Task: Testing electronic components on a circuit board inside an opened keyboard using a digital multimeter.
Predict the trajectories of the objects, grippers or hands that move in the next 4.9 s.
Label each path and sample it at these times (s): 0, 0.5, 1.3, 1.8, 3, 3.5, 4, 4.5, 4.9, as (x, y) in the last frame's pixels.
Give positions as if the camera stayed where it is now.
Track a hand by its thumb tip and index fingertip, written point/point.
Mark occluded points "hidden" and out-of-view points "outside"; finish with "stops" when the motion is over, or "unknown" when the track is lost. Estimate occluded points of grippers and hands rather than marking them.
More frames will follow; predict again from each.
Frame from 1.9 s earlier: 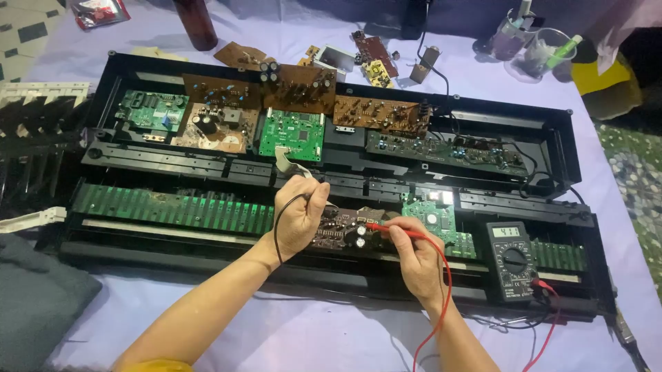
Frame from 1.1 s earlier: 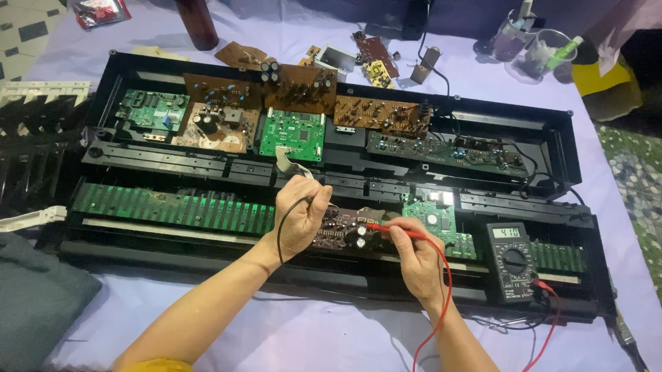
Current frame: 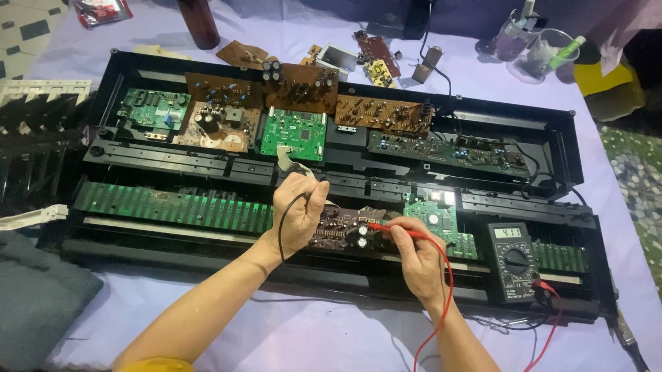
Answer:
red multimeter probe: (394, 230) (394, 230) (393, 230) (394, 230) (370, 258) (363, 257) stops
black multimeter probe: (317, 198) (320, 202) (318, 200) (321, 201) (294, 236) (297, 239) stops
left hand: (324, 180)/(315, 209) (330, 183)/(317, 209) (328, 183)/(316, 211) (330, 184)/(318, 211) (301, 231)/(300, 239) (305, 236)/(304, 244) (305, 241)/(306, 247) (311, 238)/(307, 245) (311, 237)/(307, 244)
right hand: (394, 227)/(384, 225) (394, 227)/(383, 226) (394, 227)/(382, 226) (394, 227)/(383, 226) (369, 261)/(361, 255) (360, 263)/(356, 255) stops

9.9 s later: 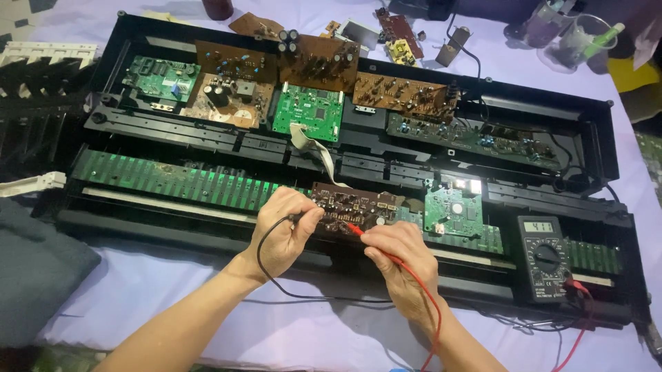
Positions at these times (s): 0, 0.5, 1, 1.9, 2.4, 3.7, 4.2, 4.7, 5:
red multimeter probe: (372, 242) (371, 240) (371, 241) (383, 235) stops
black multimeter probe: (307, 216) (307, 216) (306, 215) (286, 211) (291, 211) (287, 210) (287, 210) (300, 220) (304, 232)
left hand: (319, 212)/(314, 220) (318, 211)/(313, 221) (317, 211)/(314, 218) (290, 201)/(296, 216) (299, 200)/(299, 215) (296, 198)/(296, 216) (296, 199)/(295, 213) (311, 213)/(300, 229) (319, 227)/(304, 236)
right hand: (370, 252)/(363, 242) (370, 250)/(364, 240) (370, 251)/(364, 242) (385, 242)/(379, 233) (385, 241)/(378, 232) (383, 242)/(377, 234) stops

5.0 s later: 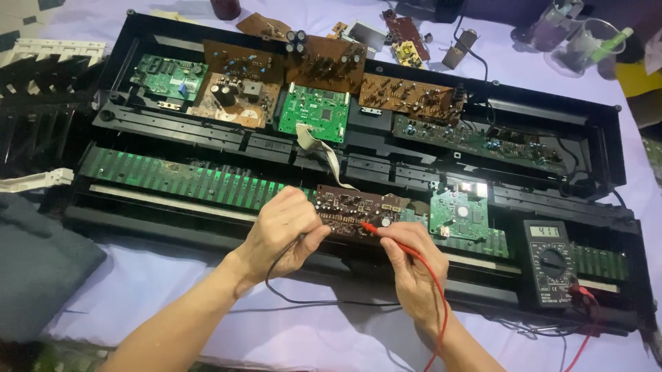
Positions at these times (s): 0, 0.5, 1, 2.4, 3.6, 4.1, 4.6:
red multimeter probe: (386, 237) (386, 237) (386, 237) (385, 235) (388, 238) (386, 239) (421, 225)
black multimeter probe: (310, 232) (316, 241) (303, 219) (316, 237) (305, 220) (308, 221) (315, 223)
left hand: (326, 228)/(310, 237) (335, 241)/(314, 245) (315, 213)/(307, 229) (332, 233)/(310, 245) (315, 213)/(305, 230) (317, 214)/(306, 231) (325, 221)/(322, 229)
right hand: (386, 240)/(380, 232) (387, 239)/(380, 232) (386, 240)/(381, 233) (387, 239)/(380, 232) (387, 240)/(382, 232) (388, 243)/(381, 235) (432, 224)/(416, 223)

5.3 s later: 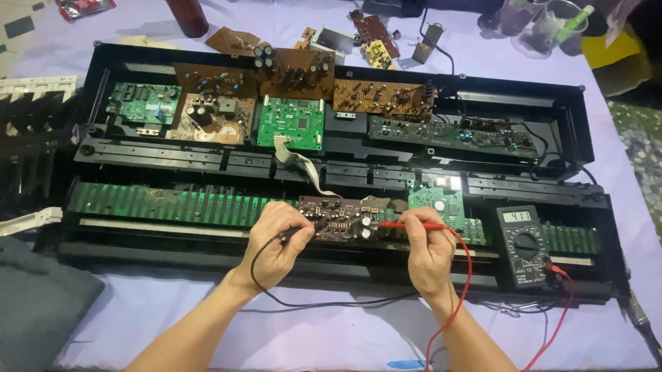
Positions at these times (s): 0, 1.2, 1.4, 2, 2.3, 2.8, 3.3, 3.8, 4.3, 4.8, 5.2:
red multimeter probe: (405, 225) (365, 243) stops
right hand: (411, 215)/(401, 223) (364, 248)/(359, 243) (364, 249)/(359, 245) (368, 249)/(362, 244) (368, 249)/(362, 245) (370, 245)/(363, 241) (372, 246)/(364, 243) (370, 247)/(364, 245) stops

